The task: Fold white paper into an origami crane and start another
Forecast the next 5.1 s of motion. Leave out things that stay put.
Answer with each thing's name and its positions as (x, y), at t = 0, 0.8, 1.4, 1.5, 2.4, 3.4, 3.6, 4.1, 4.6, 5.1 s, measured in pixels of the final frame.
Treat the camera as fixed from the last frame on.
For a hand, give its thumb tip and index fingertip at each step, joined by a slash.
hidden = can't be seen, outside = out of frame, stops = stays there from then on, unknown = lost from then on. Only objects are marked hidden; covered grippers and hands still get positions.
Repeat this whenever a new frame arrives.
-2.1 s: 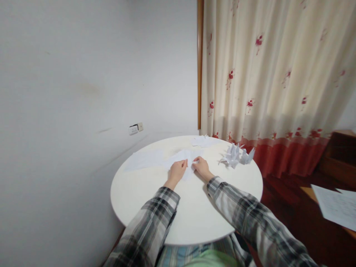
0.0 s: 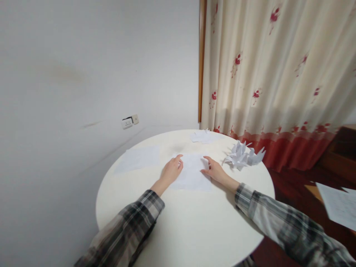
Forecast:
left hand: (181, 163)/(183, 156) (177, 166)/(168, 152) (179, 161)/(177, 156) (179, 161)/(179, 157) (178, 167)/(180, 163) (176, 166)/(178, 168) (176, 166)/(179, 168) (176, 165)/(176, 169) (176, 165)/(177, 167) (172, 173)/(179, 170)
right hand: (202, 171)/(203, 157) (206, 167)/(204, 164) (206, 169)/(204, 164) (207, 169)/(204, 164) (206, 166)/(205, 166) (204, 164)/(203, 164) (204, 165)/(203, 164) (204, 164)/(203, 166) (204, 166)/(203, 167) (209, 169)/(208, 168)

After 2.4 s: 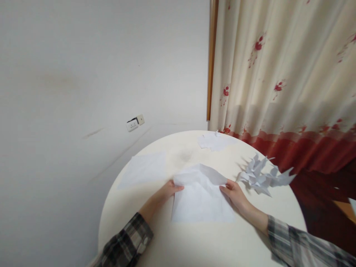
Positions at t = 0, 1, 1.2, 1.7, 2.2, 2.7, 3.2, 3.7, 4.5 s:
white paper sheet: (201, 194) (199, 190) (200, 190) (198, 192) (198, 191) (204, 201) (204, 199) (204, 202) (210, 207)
left hand: (186, 189)/(188, 181) (184, 186)/(186, 186) (184, 186)/(186, 186) (184, 185)/(184, 187) (184, 186)/(185, 186) (179, 193)/(187, 189) (178, 194)/(188, 188) (179, 195)/(186, 192) (200, 200)/(201, 193)
right hand: (219, 187)/(217, 186) (216, 186)/(215, 183) (216, 187)/(215, 184) (216, 186)/(215, 185) (216, 186)/(214, 186) (223, 193)/(220, 190) (224, 194)/(222, 191) (229, 194)/(225, 191) (232, 194)/(226, 193)

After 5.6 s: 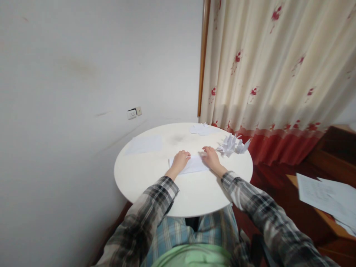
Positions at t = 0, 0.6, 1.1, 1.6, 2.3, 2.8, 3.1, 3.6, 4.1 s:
left hand: (190, 158)/(190, 157) (185, 157)/(189, 154) (185, 156)/(181, 151) (190, 159)/(190, 152) (189, 159)/(190, 155) stops
right hand: (205, 156)/(202, 150) (187, 158)/(188, 153) (192, 155)/(194, 151) (195, 155)/(196, 151) (196, 156)/(196, 154) (197, 156)/(196, 155) (196, 156)/(195, 156) (201, 153)/(202, 154) (202, 154)/(202, 150)

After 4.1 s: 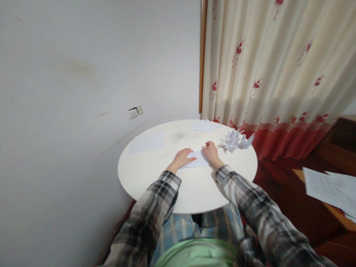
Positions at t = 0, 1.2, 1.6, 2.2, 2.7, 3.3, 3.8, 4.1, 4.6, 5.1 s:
white paper sheet: (196, 159) (194, 156) (195, 155) (193, 152) (192, 151) (193, 157) (195, 156) (200, 157) (199, 156) (194, 154)
left hand: (196, 159)/(193, 152) (192, 155)/(191, 151) (194, 156)/(191, 150) (187, 150)/(187, 148) (186, 149)/(187, 146) (186, 153)/(189, 151) (187, 152)/(191, 149) (189, 154)/(194, 151) (193, 150)/(195, 149) (192, 150)/(192, 149)
right hand: (205, 149)/(205, 145) (203, 152)/(206, 143) (202, 144)/(203, 145) (206, 140)/(204, 143) (197, 150)/(199, 149) (199, 153)/(196, 149) (200, 152)/(198, 150) (202, 150)/(201, 149) (201, 149)/(200, 148) (197, 150)/(197, 148)

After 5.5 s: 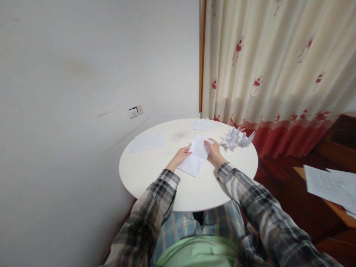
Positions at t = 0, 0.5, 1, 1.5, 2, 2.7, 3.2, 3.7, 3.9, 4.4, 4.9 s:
white paper sheet: (197, 155) (189, 153) (188, 155) (187, 155) (190, 154) (193, 151) (190, 152) stops
left hand: (193, 154)/(195, 151) (183, 152)/(185, 147) (188, 151)/(189, 150) (191, 152)/(190, 150) (190, 152)/(189, 150) (194, 155)/(193, 150) (194, 154)/(193, 150) (189, 152)/(190, 149) (188, 151)/(189, 147) (191, 151)/(191, 148) (190, 152)/(192, 148)

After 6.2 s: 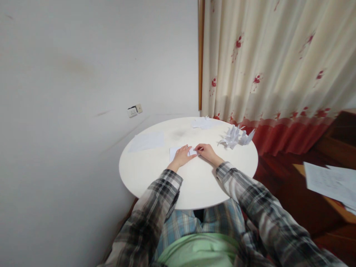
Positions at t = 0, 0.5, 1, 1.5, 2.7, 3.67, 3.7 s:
white paper sheet: (188, 153) (188, 153) (188, 152) (188, 152) (188, 151) (180, 146) (179, 144)
left hand: (196, 155)/(191, 147) (193, 153)/(190, 147) (190, 152)/(190, 147) (190, 152)/(190, 148) (197, 156)/(190, 146) (184, 146)/(186, 143) (183, 145)/(186, 143)
right hand: (199, 151)/(194, 151) (201, 150)/(196, 150) (202, 149)/(199, 148) (200, 148)/(200, 148) (202, 143)/(199, 144) (203, 144)/(200, 140) (203, 144)/(201, 141)

